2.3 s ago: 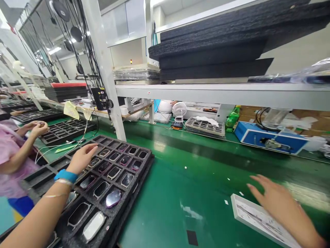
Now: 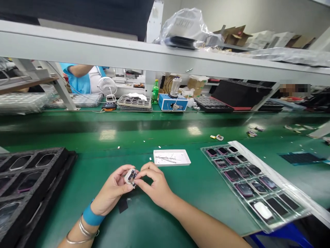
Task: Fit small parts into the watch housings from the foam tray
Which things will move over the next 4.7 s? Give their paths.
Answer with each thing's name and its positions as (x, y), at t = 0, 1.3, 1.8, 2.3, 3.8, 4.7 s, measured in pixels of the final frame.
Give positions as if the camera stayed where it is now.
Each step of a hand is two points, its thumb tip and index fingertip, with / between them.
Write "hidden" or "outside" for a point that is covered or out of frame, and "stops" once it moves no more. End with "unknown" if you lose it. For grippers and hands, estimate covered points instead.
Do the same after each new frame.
white watch module with yellow-edged battery: (131, 177) (137, 180) (136, 179) (135, 179) (140, 188) (104, 203)
left hand: (134, 184)/(134, 168) (138, 185)/(136, 169) (139, 186)/(136, 172) (139, 185)/(134, 171) (142, 186)/(144, 177) (120, 192)/(123, 189)
right hand: (136, 181)/(135, 180) (140, 174)/(138, 174) (140, 174)/(137, 174) (140, 172)/(136, 174) (138, 177)/(134, 180) (127, 199)/(123, 202)

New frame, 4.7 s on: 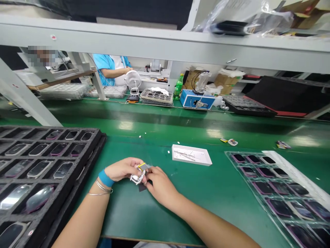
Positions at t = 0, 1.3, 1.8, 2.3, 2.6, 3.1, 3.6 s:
white watch module with yellow-edged battery: (138, 176) (152, 169) (151, 171) (152, 169) (155, 170) (154, 170) (153, 163)
left hand: (144, 174)/(146, 171) (158, 166)/(157, 163) (158, 166)/(158, 165) (158, 166)/(157, 162) (158, 169)/(160, 164) (158, 167)/(159, 163) (156, 164)/(157, 156)
right hand: (146, 182)/(143, 184) (156, 169)/(159, 167) (155, 171)/(156, 167) (154, 169)/(156, 161) (158, 162)/(158, 162) (156, 164)/(155, 165) (155, 168)/(155, 157)

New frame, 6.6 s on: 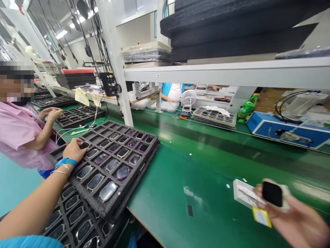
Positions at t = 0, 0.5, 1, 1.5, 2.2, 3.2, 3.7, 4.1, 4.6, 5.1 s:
white watch module with yellow-edged battery: (84, 145) (90, 145) (93, 144) (93, 144) (95, 145) (94, 145) (94, 145) (93, 145) (95, 145) (88, 143)
white watch module with yellow-edged battery: (274, 194) (238, 202) (239, 201) (234, 200) stops
left hand: (88, 146)/(82, 142) (90, 145)/(81, 139) (90, 144)/(83, 139) (89, 144)/(84, 138) (90, 145)/(84, 138) (90, 144)/(84, 138) (90, 145)/(85, 138) (90, 145)/(85, 139) (91, 145)/(87, 141) (97, 143)/(87, 136)
right hand: (272, 189)/(257, 184) (231, 196)/(222, 190) (231, 196)/(224, 191) (229, 196)/(222, 190) stops

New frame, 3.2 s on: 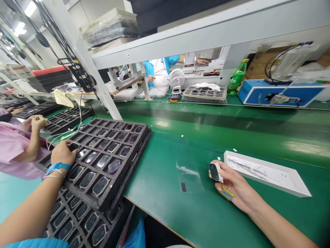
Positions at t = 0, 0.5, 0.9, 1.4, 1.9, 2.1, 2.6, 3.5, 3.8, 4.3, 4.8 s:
white watch module with yellow-edged battery: (73, 147) (73, 147) (73, 147) (73, 146) (59, 146) (59, 146) hidden hidden hidden hidden hidden
white watch module with yellow-edged battery: (215, 172) (215, 172) (215, 172) (215, 172) (215, 171) (212, 170) (210, 165) (206, 167) (206, 167) (205, 164) (209, 169)
left hand: (77, 147)/(71, 141) (78, 147)/(71, 142) (78, 147)/(72, 142) (79, 147)/(74, 144) (82, 144)/(71, 139) (136, 161)/(136, 148) (207, 164)/(210, 156) (209, 174)/(208, 160) (208, 173)/(207, 159) (207, 168)/(206, 157) (212, 174)/(210, 160)
right hand: (215, 168)/(211, 163) (216, 168)/(211, 163) (215, 168)/(211, 163) (216, 168)/(211, 163) (215, 168)/(211, 163) (213, 169)/(214, 161) (208, 172)/(215, 162) (211, 172)/(211, 171) (210, 173)/(211, 172) (231, 165)/(226, 164) (219, 169)/(216, 169)

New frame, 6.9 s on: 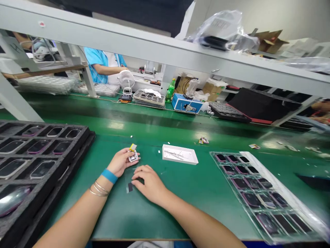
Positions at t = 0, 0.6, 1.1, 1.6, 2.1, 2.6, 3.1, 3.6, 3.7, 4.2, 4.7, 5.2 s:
white watch module with yellow-edged battery: (133, 156) (136, 159) (136, 159) (141, 163) (138, 161) (141, 165) (142, 166) stops
left hand: (135, 154)/(135, 151) (138, 155)/(138, 153) (139, 156)/(138, 153) (146, 159)/(144, 155) (142, 157)/(141, 154) (147, 160)/(145, 157) (148, 162)/(147, 160) stops
right hand: (134, 181)/(133, 180) (130, 184)/(131, 183) (130, 185)/(132, 185) (144, 170)/(145, 168) (130, 185)/(131, 185) (147, 164)/(148, 164) (147, 167)/(146, 162) (147, 166)/(146, 167) (147, 166)/(145, 167) (146, 168)/(148, 160) (146, 168)/(147, 166) (148, 163)/(151, 155)

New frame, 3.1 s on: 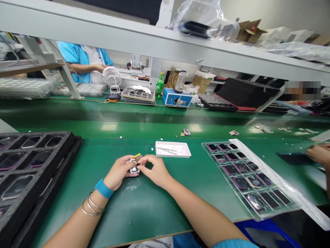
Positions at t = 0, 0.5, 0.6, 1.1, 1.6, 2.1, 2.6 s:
right hand: (139, 167)/(138, 162) (139, 166)/(138, 167) (139, 166)/(137, 168) (139, 168)/(140, 160) (139, 168)/(139, 166) (140, 162)/(143, 154) (141, 160)/(140, 161)

